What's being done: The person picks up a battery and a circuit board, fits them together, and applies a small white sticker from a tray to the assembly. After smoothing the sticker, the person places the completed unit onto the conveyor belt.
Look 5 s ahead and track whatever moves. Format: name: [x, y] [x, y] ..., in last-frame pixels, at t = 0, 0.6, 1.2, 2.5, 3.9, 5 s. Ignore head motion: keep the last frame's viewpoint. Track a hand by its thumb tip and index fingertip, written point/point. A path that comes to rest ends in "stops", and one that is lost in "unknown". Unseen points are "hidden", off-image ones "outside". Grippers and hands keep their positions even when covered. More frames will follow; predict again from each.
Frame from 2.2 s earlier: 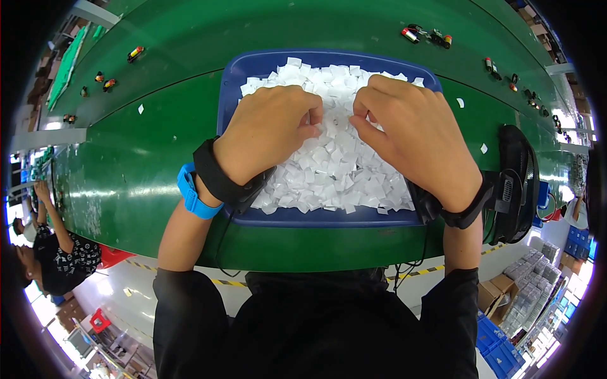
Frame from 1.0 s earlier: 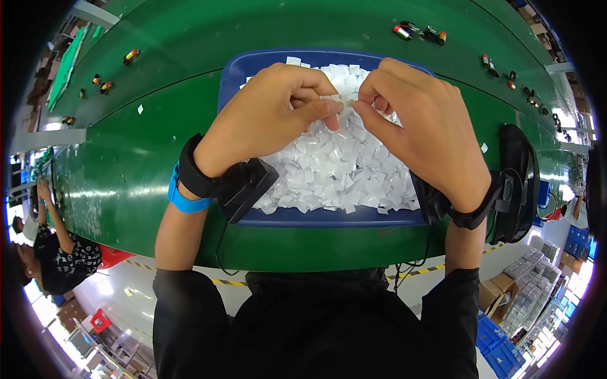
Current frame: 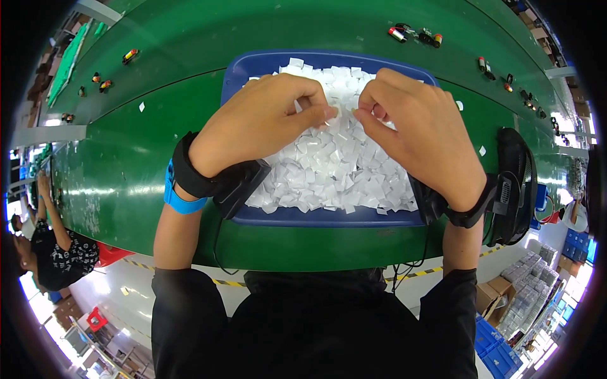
battery and circuit board assembly: [400, 32] [394, 37] [372, 42] [394, 81] [443, 122] [440, 105]
left hand: [332, 115]/[315, 119] [352, 99]/[316, 107] [356, 40]/[352, 71] [376, 107]/[368, 91] [390, 146]/[399, 104] [416, 102]/[419, 88]
right hand: [365, 111]/[378, 108] [402, 43]/[417, 51] [401, 57]/[401, 49] [404, 99]/[414, 93] [427, 141]/[433, 121] [440, 126]/[441, 116]

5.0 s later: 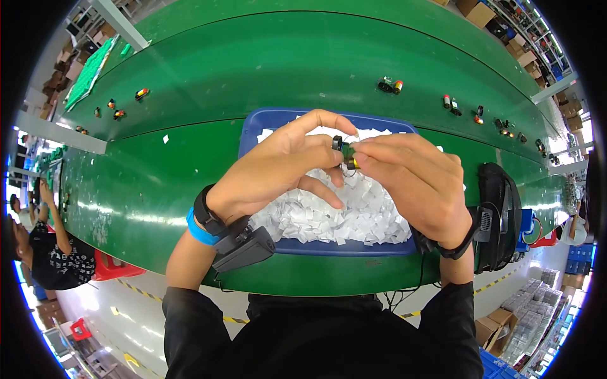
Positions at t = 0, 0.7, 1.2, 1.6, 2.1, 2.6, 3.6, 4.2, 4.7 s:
battery and circuit board assembly: [347, 153] [358, 151] [379, 150] [395, 129] [427, 152] [435, 161] [420, 131] [365, 64] [365, 64]
battery and circuit board assembly: [390, 86] [390, 86] [390, 86] [390, 86] [390, 86] [390, 86] [390, 86] [378, 89] [386, 116]
left hand: [342, 151]/[356, 138] [348, 168]/[359, 141] [372, 168]/[377, 144] [369, 144]/[370, 119] [382, 167]/[386, 126] [383, 169]/[396, 138] [395, 125]/[387, 127] [327, 51]/[321, 52] [381, 114]/[381, 93]
right hand: [375, 170]/[368, 161] [375, 158]/[372, 146] [387, 160]/[386, 152] [403, 166]/[411, 151] [399, 167]/[395, 152] [406, 168]/[392, 158] [402, 146]/[405, 111] [381, 83]/[379, 75] [410, 122]/[411, 112]

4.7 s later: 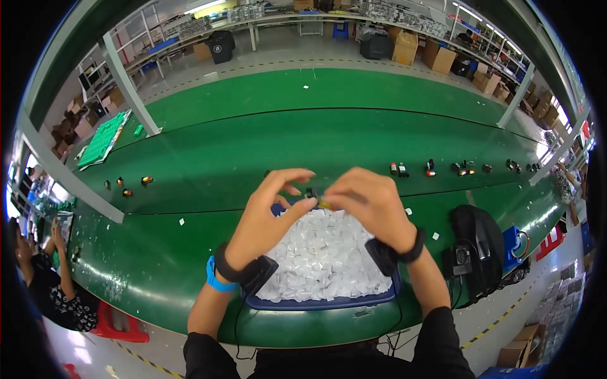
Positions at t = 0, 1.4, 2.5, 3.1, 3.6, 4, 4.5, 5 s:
battery and circuit board assembly: [318, 199] [325, 205] [334, 218] [334, 217] [338, 236] [337, 237] [332, 212] [332, 216]
left hand: [306, 200]/[306, 185] [316, 219]/[314, 207] [323, 216]/[319, 207] [322, 219]/[320, 213] [328, 225]/[327, 222] [326, 220]/[325, 224] [319, 207]/[315, 204] [323, 211]/[319, 207]
right hand: [331, 200]/[331, 193] [349, 202]/[350, 191] [341, 211]/[338, 199] [344, 206]/[339, 200] [343, 210]/[334, 221] [344, 215]/[337, 209] [334, 219]/[325, 190] [330, 229]/[327, 194]

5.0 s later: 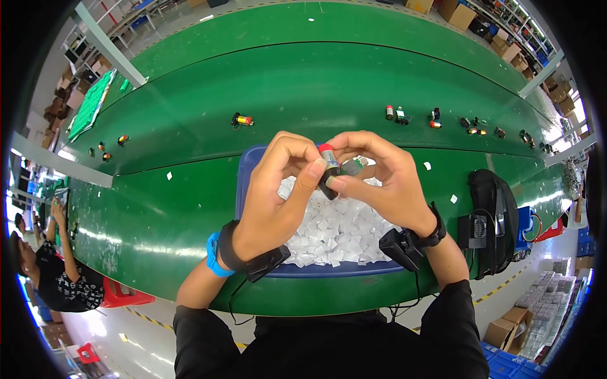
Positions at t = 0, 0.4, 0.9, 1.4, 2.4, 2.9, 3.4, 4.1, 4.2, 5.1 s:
battery and circuit board assembly: [334, 171] [334, 179] [339, 200] [333, 188] [333, 172] [340, 168] [334, 162] [333, 179] [330, 176] [336, 168]
left hand: [321, 167]/[316, 161] [319, 171]/[312, 165] [325, 184]/[321, 176] [318, 171]/[317, 167] [312, 160]/[308, 156] [302, 152]/[310, 158] [325, 161]/[326, 150] [321, 178]/[331, 164] [319, 185]/[333, 166] [334, 185]/[332, 151]
right hand: [331, 190]/[328, 142] [327, 200]/[339, 153] [336, 221]/[348, 178] [335, 213]/[339, 168] [338, 190]/[346, 158] [347, 182]/[350, 150] [347, 184]/[348, 155] [350, 190]/[345, 183] [350, 188]/[344, 183] [356, 178]/[361, 166]

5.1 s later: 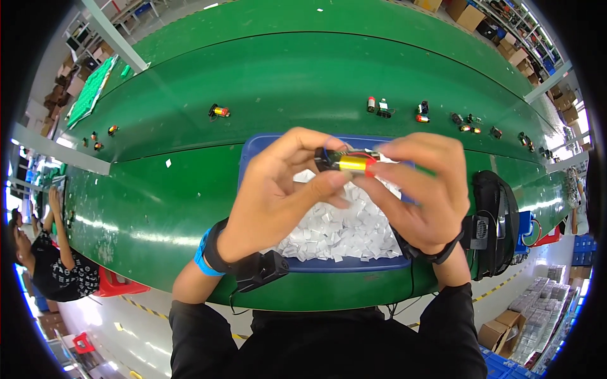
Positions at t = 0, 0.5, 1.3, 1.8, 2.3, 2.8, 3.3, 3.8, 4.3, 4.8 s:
battery and circuit board assembly: [346, 162] [352, 168] [359, 185] [343, 160] [350, 188] [355, 181] [362, 172] [362, 163] [361, 154] [295, 109]
left hand: [343, 181]/[341, 144] [345, 188]/[343, 141] [346, 195]/[362, 164] [344, 179]/[344, 136] [349, 207]/[357, 179] [356, 200]/[361, 176] [359, 170]/[361, 172] [352, 152]/[360, 165] [348, 136]/[353, 149] [296, 93]/[285, 86]
right hand: [366, 174]/[375, 162] [358, 186]/[372, 163] [362, 198]/[364, 175] [361, 204]/[366, 167] [362, 203]/[362, 186] [360, 197]/[366, 177] [364, 184]/[375, 164] [365, 191]/[358, 185] [377, 176]/[371, 166] [369, 107]/[371, 101]

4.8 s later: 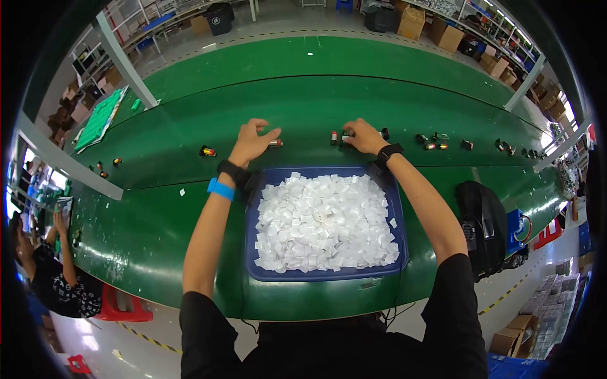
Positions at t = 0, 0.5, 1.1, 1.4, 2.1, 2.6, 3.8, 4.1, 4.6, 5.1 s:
battery and circuit board assembly: [274, 143] [260, 143] stops
battery and circuit board assembly: [341, 138] [320, 148] [326, 165] [322, 168] [331, 182] [318, 196] [326, 187] [330, 183] [339, 186] [351, 183]
left hand: [274, 129]/[266, 123] [314, 169]/[308, 167] [327, 194]/[326, 170] [317, 187]/[317, 175] [322, 197]/[316, 184] [311, 188]/[312, 189] [316, 194]/[325, 180] [327, 193]/[332, 181] [342, 203]/[341, 181] [349, 198]/[346, 166]
right hand: [345, 135]/[346, 129] [331, 154]/[335, 150] [342, 172]/[346, 165] [341, 182]/[343, 175] [337, 188]/[335, 171] [337, 200]/[331, 186] [347, 196]/[339, 191] [353, 192]/[347, 186] [362, 192]/[355, 182] [368, 204]/[373, 182]

